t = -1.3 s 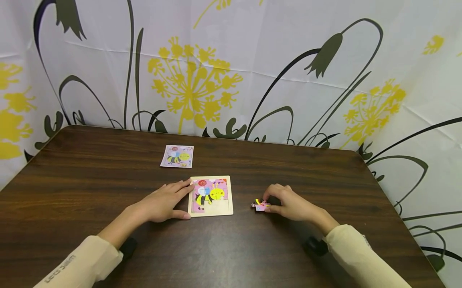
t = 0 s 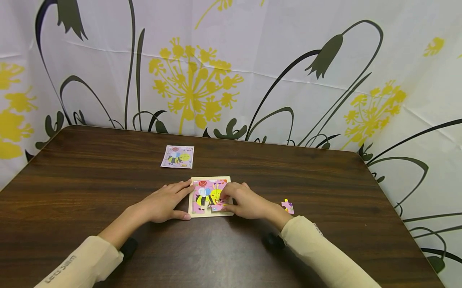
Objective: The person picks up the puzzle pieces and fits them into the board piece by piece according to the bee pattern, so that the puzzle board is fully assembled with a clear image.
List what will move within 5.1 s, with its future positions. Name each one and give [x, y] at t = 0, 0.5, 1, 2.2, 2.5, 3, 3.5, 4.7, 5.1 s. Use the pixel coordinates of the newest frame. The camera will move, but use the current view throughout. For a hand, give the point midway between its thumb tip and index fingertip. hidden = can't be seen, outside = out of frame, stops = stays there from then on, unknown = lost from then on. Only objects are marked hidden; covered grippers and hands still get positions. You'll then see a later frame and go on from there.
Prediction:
right hand: [213, 205] [207, 206] [206, 207] [203, 206] [202, 207] [203, 206] [222, 199] [280, 206] [281, 207]

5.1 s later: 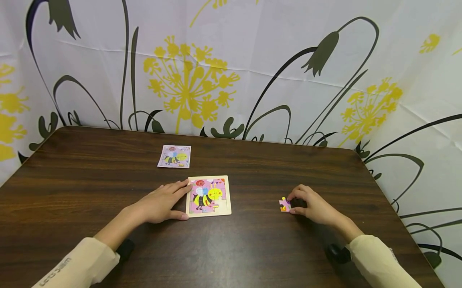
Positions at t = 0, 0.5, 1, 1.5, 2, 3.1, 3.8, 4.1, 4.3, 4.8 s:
pink jigsaw piece with orange patch: [285, 206] [284, 205] [278, 203] [256, 199] [230, 201] [219, 205] stops
right hand: [279, 206] [278, 206] [271, 204] [251, 201] [227, 203] [216, 206] stops

